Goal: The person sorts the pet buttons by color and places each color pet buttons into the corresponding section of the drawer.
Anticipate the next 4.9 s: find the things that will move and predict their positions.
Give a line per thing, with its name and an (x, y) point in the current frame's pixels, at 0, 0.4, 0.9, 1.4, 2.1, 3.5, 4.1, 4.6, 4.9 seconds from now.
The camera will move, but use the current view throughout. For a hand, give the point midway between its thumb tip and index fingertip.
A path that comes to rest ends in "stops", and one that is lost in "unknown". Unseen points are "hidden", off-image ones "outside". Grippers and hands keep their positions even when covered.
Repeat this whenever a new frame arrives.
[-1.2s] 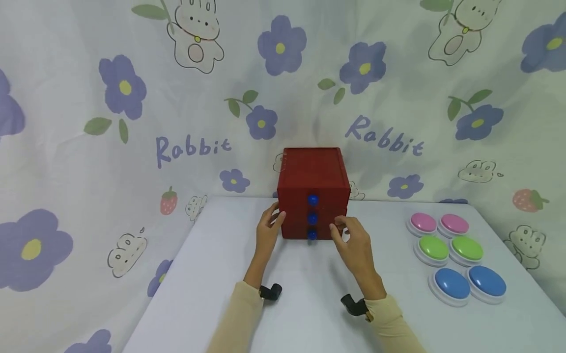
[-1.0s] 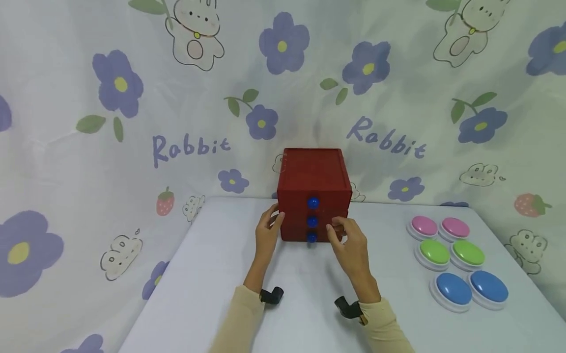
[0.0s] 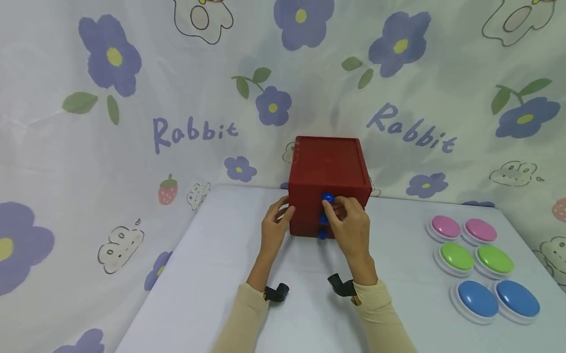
red drawer with blue knob: (329, 196) (329, 196) (329, 200) (330, 204) (330, 208) (330, 211) stops
right hand: (320, 205) (320, 205) (320, 210) (320, 216) (320, 221) (320, 230) (320, 232) stops

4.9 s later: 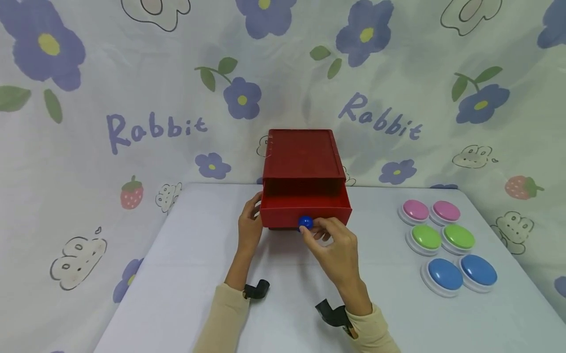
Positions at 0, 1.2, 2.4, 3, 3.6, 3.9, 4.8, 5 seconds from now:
red drawer with blue knob: (305, 207) (307, 211) (306, 216) (311, 220) (310, 225) stops
right hand: (297, 230) (298, 237) (298, 245) (302, 251) (347, 257) (397, 263) (439, 273) (434, 270)

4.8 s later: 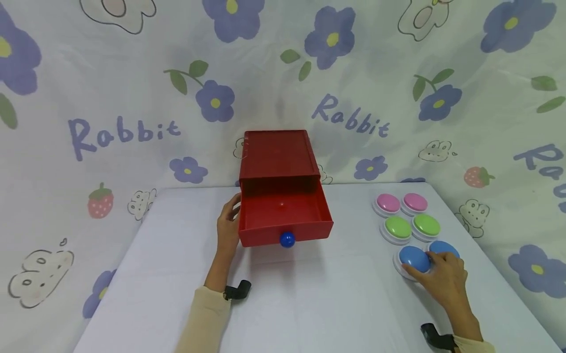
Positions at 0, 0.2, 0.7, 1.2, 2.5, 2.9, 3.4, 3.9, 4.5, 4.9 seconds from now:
blue pet button: (413, 261) (408, 258) (394, 231) (369, 207) (274, 202) (266, 203) (267, 217) stops
right hand: (410, 261) (405, 258) (393, 233) (367, 210) (265, 203) (254, 205) (274, 204) (330, 206) (375, 227) (400, 235)

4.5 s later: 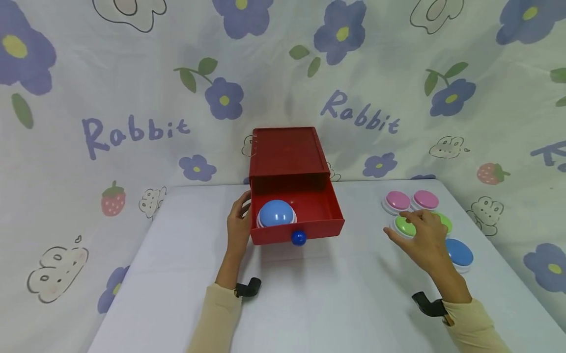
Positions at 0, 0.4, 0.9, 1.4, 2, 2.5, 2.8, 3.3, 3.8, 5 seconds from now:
blue pet button: (458, 254) (458, 254) (458, 254) (458, 251) (453, 249) (427, 233) (418, 225) (400, 213) (374, 206) (310, 199)
right hand: (386, 225) (412, 234) (436, 243) (452, 255) (448, 254) (424, 237) (414, 229) (393, 218) (370, 210) (311, 200)

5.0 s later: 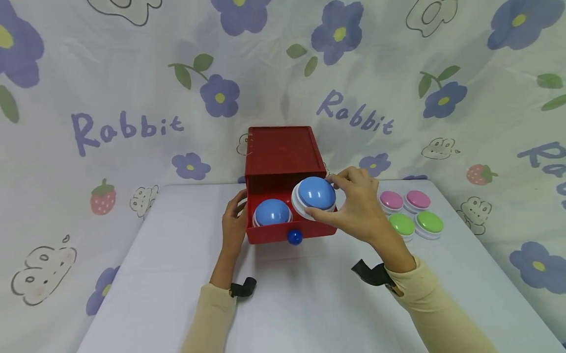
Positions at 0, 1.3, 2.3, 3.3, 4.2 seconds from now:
red drawer with blue knob: (294, 219) (294, 219) (291, 217) (289, 209) (288, 198)
right hand: (308, 199) (295, 244) (284, 238) (282, 227) (281, 212)

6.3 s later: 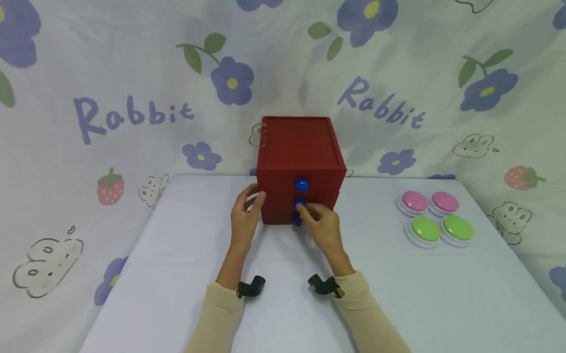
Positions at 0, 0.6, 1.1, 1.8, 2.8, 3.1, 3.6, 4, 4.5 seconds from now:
red drawer with blue knob: (298, 203) (301, 208) (301, 211) (301, 217) (303, 227) stops
right hand: (289, 209) (290, 220) (290, 229) (290, 240) (296, 263) (294, 267) (312, 274) (374, 241) (423, 233)

